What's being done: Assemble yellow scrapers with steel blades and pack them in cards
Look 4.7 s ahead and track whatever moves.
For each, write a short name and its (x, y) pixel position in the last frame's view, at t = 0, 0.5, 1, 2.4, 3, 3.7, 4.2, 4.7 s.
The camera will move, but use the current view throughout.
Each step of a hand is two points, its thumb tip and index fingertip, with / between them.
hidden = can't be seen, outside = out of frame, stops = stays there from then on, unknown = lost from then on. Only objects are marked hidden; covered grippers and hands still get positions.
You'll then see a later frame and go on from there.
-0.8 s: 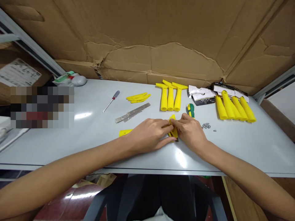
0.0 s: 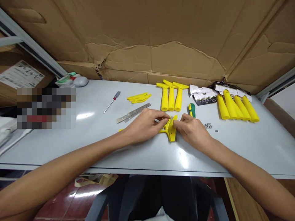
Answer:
yellow scraper handle: (163, 130) (163, 130) (165, 130) (163, 130) (129, 126) (158, 130) (159, 122) (157, 118)
yellow clamp plate: (172, 128) (172, 128) (172, 128) (171, 128) (167, 129) (167, 130) (172, 117) (169, 117)
steel scraper blade: (175, 139) (176, 138) hidden (175, 135) (171, 132) (173, 134) (176, 113) (174, 115)
left hand: (168, 119)/(172, 122) (166, 121)/(173, 123) (166, 124)/(172, 126) (165, 125)/(170, 127) (167, 125)/(168, 125) (165, 133)/(166, 121) (171, 122)/(166, 103) (173, 117)/(171, 116)
right hand: (181, 126)/(177, 131) (180, 126)/(175, 130) (178, 127)/(171, 130) (179, 129)/(173, 133) (179, 133)/(168, 132) (178, 131)/(166, 133) (175, 126)/(177, 111) (174, 120)/(173, 116)

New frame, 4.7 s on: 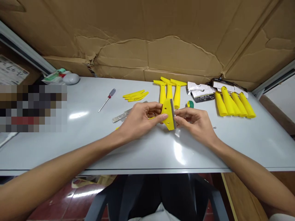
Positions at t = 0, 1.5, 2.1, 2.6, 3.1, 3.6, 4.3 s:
yellow scraper handle: (156, 117) (157, 118) (158, 119) (157, 120) (164, 116) (154, 116) (157, 115)
yellow clamp plate: (168, 115) (169, 115) (168, 113) (172, 115) (178, 109) (172, 119) (183, 117)
steel scraper blade: (173, 114) (177, 114) (175, 113) (178, 118) (174, 103) (170, 111) (163, 117)
left hand: (173, 116)/(170, 114) (174, 116)/(166, 113) (173, 112)/(166, 111) (170, 118)/(171, 117) (167, 116)/(167, 115) (170, 112)/(162, 117) (169, 109)/(156, 120)
right hand: (173, 118)/(172, 114) (174, 117)/(180, 110) (172, 116)/(174, 117) (169, 122)/(173, 116) (177, 114)/(179, 114) (170, 124)/(174, 128) (180, 122)/(182, 121)

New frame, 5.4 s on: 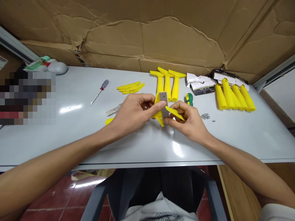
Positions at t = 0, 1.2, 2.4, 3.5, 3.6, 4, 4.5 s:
yellow clamp plate: (175, 113) (183, 103) (168, 111) (166, 110) (166, 108) (166, 108) (167, 112)
steel scraper blade: (164, 105) (166, 107) (174, 107) (171, 109) (171, 107) (171, 107) (173, 113)
left hand: (169, 102)/(154, 114) (169, 107)/(164, 104) (174, 118)/(168, 108) (170, 112)/(162, 115) (171, 112)/(163, 113) (170, 111)/(165, 111) (169, 115)/(165, 107)
right hand: (164, 122)/(169, 114) (174, 103)/(180, 112) (165, 114)/(173, 115) (164, 115)/(171, 118) (165, 113)/(169, 115) (170, 109)/(170, 108) (214, 112)/(216, 111)

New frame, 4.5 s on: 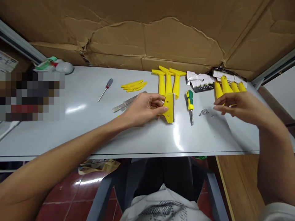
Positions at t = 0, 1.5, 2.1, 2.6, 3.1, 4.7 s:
yellow clamp plate: (169, 108) (171, 112) (173, 114) (169, 110) (167, 108) (168, 112)
steel scraper blade: (174, 108) (176, 112) (178, 114) (174, 110) (172, 108) (172, 112)
left hand: (171, 110)/(167, 104) (170, 115)/(166, 104) (173, 117)/(168, 106) (170, 113)/(167, 106) (170, 110)/(166, 104) (172, 116)/(167, 109)
right hand: (212, 108)/(215, 107) (169, 106)/(171, 103) (171, 111)/(174, 111) (175, 108)/(172, 107) (213, 88)/(211, 88) unknown

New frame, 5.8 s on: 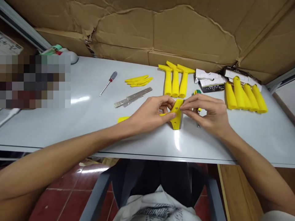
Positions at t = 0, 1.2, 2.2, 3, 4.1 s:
yellow scraper handle: (163, 115) (164, 116) (166, 116) (163, 114) (150, 103)
yellow clamp plate: (177, 114) (180, 111) (185, 111) (179, 112) (182, 122)
steel scraper blade: (182, 115) (185, 108) (192, 111) (186, 111) (186, 123)
green and yellow screwdriver: (198, 107) (198, 107) (198, 107) (198, 107) (206, 93)
left hand: (178, 114)/(178, 110) (180, 114)/(180, 112) (179, 115)/(182, 110) (180, 111)/(175, 113) (178, 124)/(175, 124)
right hand: (184, 111)/(179, 111) (182, 111)/(181, 112) (182, 115)/(185, 109) (182, 119)/(187, 119) (210, 84)/(216, 71)

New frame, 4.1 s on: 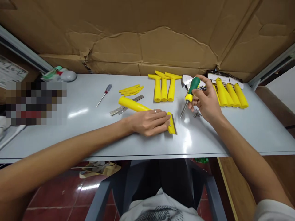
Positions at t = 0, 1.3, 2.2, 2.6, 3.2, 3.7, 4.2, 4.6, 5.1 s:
green and yellow screwdriver: (190, 95) (180, 95) (178, 92) (179, 92) (176, 93) (179, 93) (178, 95) stops
left hand: (167, 126)/(165, 126) (169, 125)/(166, 123) (169, 123)/(166, 119) stops
right hand: (190, 88)/(195, 76) (178, 93)/(190, 77) (180, 96)/(187, 68) (175, 96)/(190, 76) (180, 96)/(186, 74) (188, 85)/(191, 73) (182, 96)/(191, 76) (185, 92)/(190, 69) (184, 95)/(192, 77)

